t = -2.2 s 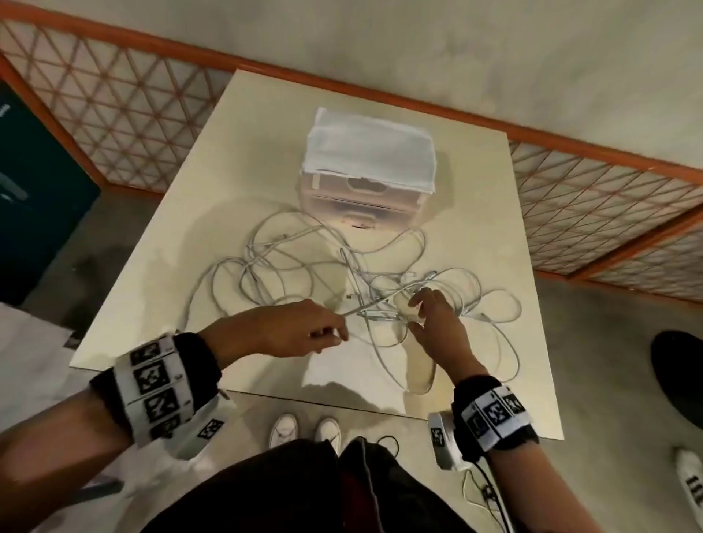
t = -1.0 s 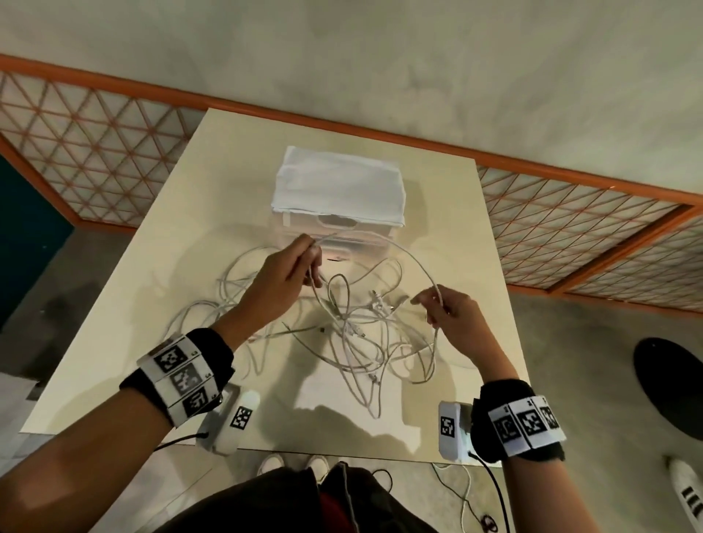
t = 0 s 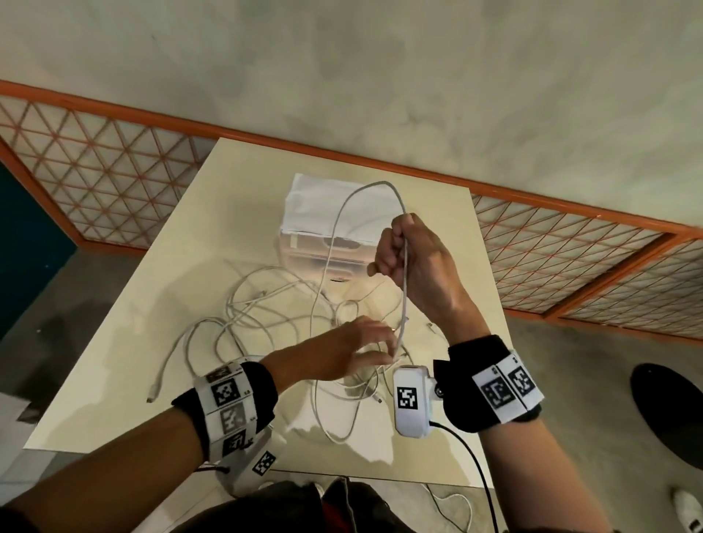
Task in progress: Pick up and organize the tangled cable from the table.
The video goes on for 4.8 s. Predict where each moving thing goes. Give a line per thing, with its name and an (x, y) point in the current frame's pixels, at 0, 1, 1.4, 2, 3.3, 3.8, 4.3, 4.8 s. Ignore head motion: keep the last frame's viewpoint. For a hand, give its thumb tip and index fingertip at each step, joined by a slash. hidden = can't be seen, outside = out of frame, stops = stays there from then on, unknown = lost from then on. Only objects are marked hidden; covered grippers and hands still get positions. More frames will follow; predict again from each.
bunch of white cables: (330, 324) (335, 338) (331, 349) (336, 345) (340, 349) (338, 351) (337, 342) (343, 345)
left hand: (391, 360)/(391, 356) (271, 242)/(271, 245) (348, 291)/(349, 297) (236, 250)/(232, 250) (279, 231)/(275, 245) (273, 268)/(263, 276) (279, 290)/(271, 293) (301, 281)/(294, 283)
right hand: (401, 217)/(399, 238) (386, 341)/(403, 364) (354, 295)/(360, 319) (429, 291)/(431, 311) (394, 313)/(386, 324) (389, 331)/(381, 331) (372, 360)/(369, 347) (392, 302)/(394, 310)

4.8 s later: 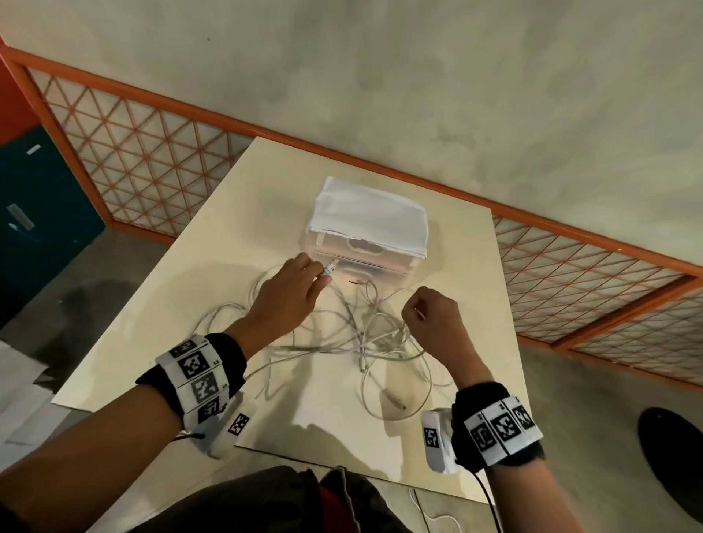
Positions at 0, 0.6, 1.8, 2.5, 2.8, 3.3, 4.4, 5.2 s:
bunch of white cables: (360, 341) (354, 346) (346, 360) (345, 345) (351, 342) (355, 319) (350, 321) (353, 330)
left hand: (327, 275)/(319, 277) (334, 271)/(339, 287) (338, 261)/(354, 272) (291, 215)/(298, 239) (358, 320)/(345, 305) (316, 231)/(315, 242) (342, 260)/(349, 258) (270, 240)/(273, 251)
right hand: (411, 306)/(413, 314) (396, 293)/(394, 298) (347, 298)/(344, 305) (363, 320)/(367, 317) (362, 312)/(370, 305) (399, 321)/(393, 317) (370, 288)/(387, 258) (374, 303)/(380, 320)

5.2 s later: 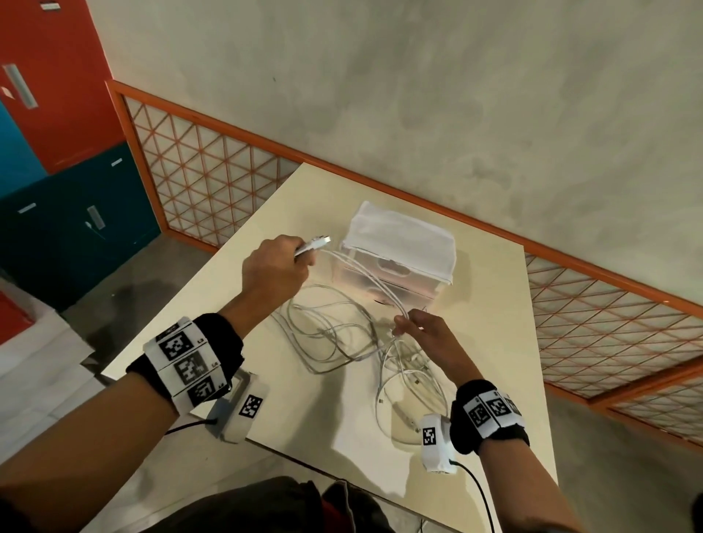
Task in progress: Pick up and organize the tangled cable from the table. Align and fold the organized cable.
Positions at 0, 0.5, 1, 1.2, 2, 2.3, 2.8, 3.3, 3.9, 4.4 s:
left hand: (307, 248)/(308, 258) (365, 297)/(375, 284) (362, 227)/(365, 230) (351, 209)/(351, 220) (370, 302)/(368, 311) (363, 248)/(364, 240) (318, 258)/(320, 245) (294, 249)/(291, 233) (292, 248)/(290, 233) (295, 276)/(289, 276)
right hand: (396, 318)/(401, 337) (366, 314)/(367, 326) (377, 325)/(379, 328) (388, 331)/(388, 334) (372, 303)/(374, 315) (383, 335)/(390, 336) (416, 293)/(410, 299) (411, 323)/(418, 334) (411, 354)/(413, 354) (425, 304)/(425, 316)

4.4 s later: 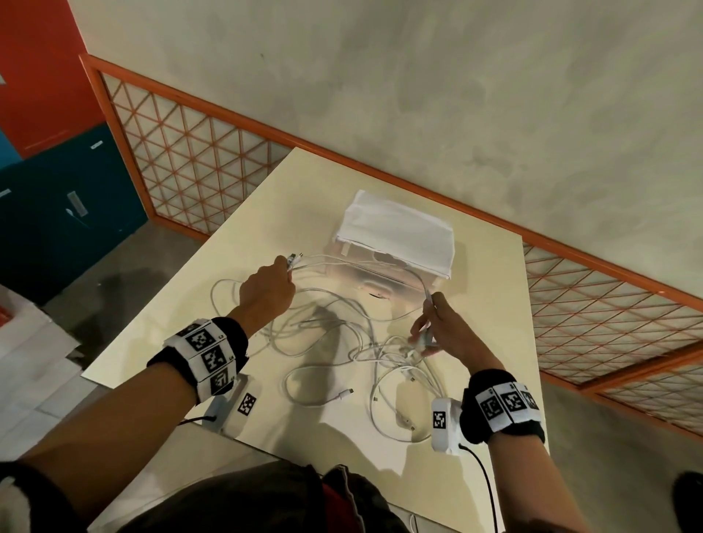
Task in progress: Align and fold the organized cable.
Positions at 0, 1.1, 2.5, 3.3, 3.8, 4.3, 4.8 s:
bunch of white cables: (357, 343) (351, 365) (320, 357) (287, 331) (323, 333) (352, 321) (342, 319)
left hand: (286, 272)/(280, 271) (280, 333)/(275, 342) (325, 320)/(306, 326) (286, 185)/(277, 225) (320, 280)/(313, 283) (275, 220)/(265, 231) (327, 233)/(304, 180)
right hand: (423, 301)/(422, 313) (402, 413)/(414, 443) (321, 295)/(322, 296) (287, 324)/(304, 335) (337, 276)/(342, 295) (366, 284)/(372, 318) (349, 261)/(358, 287)

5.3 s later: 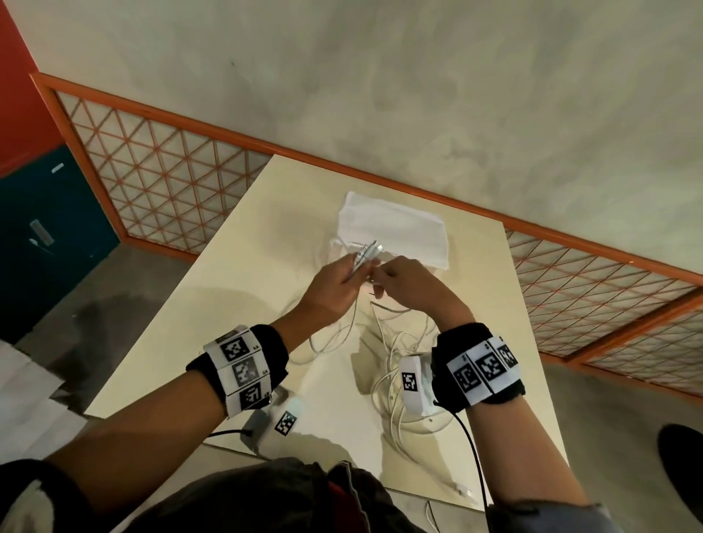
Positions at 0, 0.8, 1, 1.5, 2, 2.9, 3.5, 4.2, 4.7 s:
bunch of white cables: (379, 324) (401, 324) (395, 330) (386, 313) (390, 327) (381, 355) (382, 357) (371, 343) (375, 325)
left hand: (368, 260)/(376, 264) (310, 219)/(306, 230) (290, 264)/(279, 272) (358, 225)/(370, 218) (361, 244)/(343, 264) (325, 384)/(310, 382) (334, 381)/(315, 384) (370, 298)/(355, 311) (311, 205)/(327, 231)
right hand: (372, 264)/(381, 297) (414, 288)/(433, 300) (451, 236)/(440, 270) (383, 258)/(389, 282) (407, 321)/(419, 334) (415, 372)/(405, 360) (419, 346)/(415, 340) (364, 318)/(379, 303) (391, 333)/(391, 360)

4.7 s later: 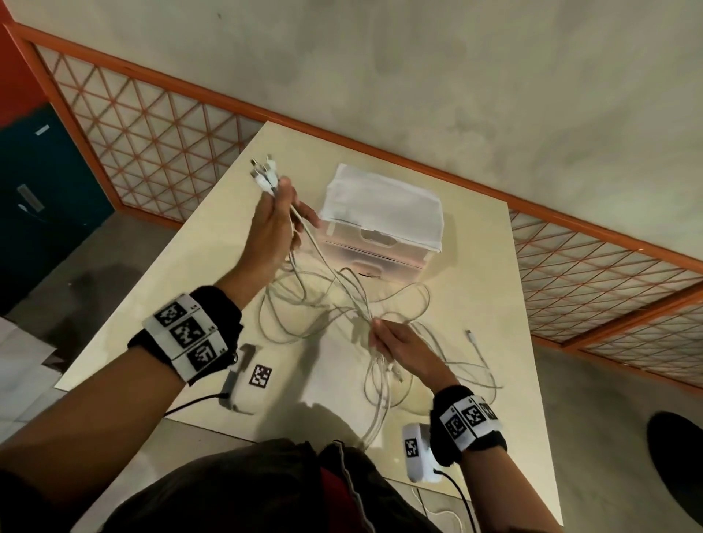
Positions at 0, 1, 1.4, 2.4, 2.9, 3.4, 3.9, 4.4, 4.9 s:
bunch of white cables: (354, 310) (364, 311) (365, 311) (374, 322) (368, 336) (367, 338) (358, 329) (349, 317) (363, 325)
left hand: (285, 177)/(303, 207) (272, 188)/(273, 214) (314, 218)/(306, 212) (339, 270)/(323, 282) (300, 364)/(299, 356) (358, 326)/(343, 309) (378, 286)/(380, 277) (326, 197)/(327, 225) (392, 279)/(393, 264)
right hand: (374, 318)/(372, 345) (423, 306)/(423, 326) (425, 278)/(419, 286) (462, 309)/(447, 315) (414, 391)/(422, 387) (436, 306)/(419, 297) (362, 268)/(381, 256) (390, 312)/(399, 344) (414, 277)/(412, 297)

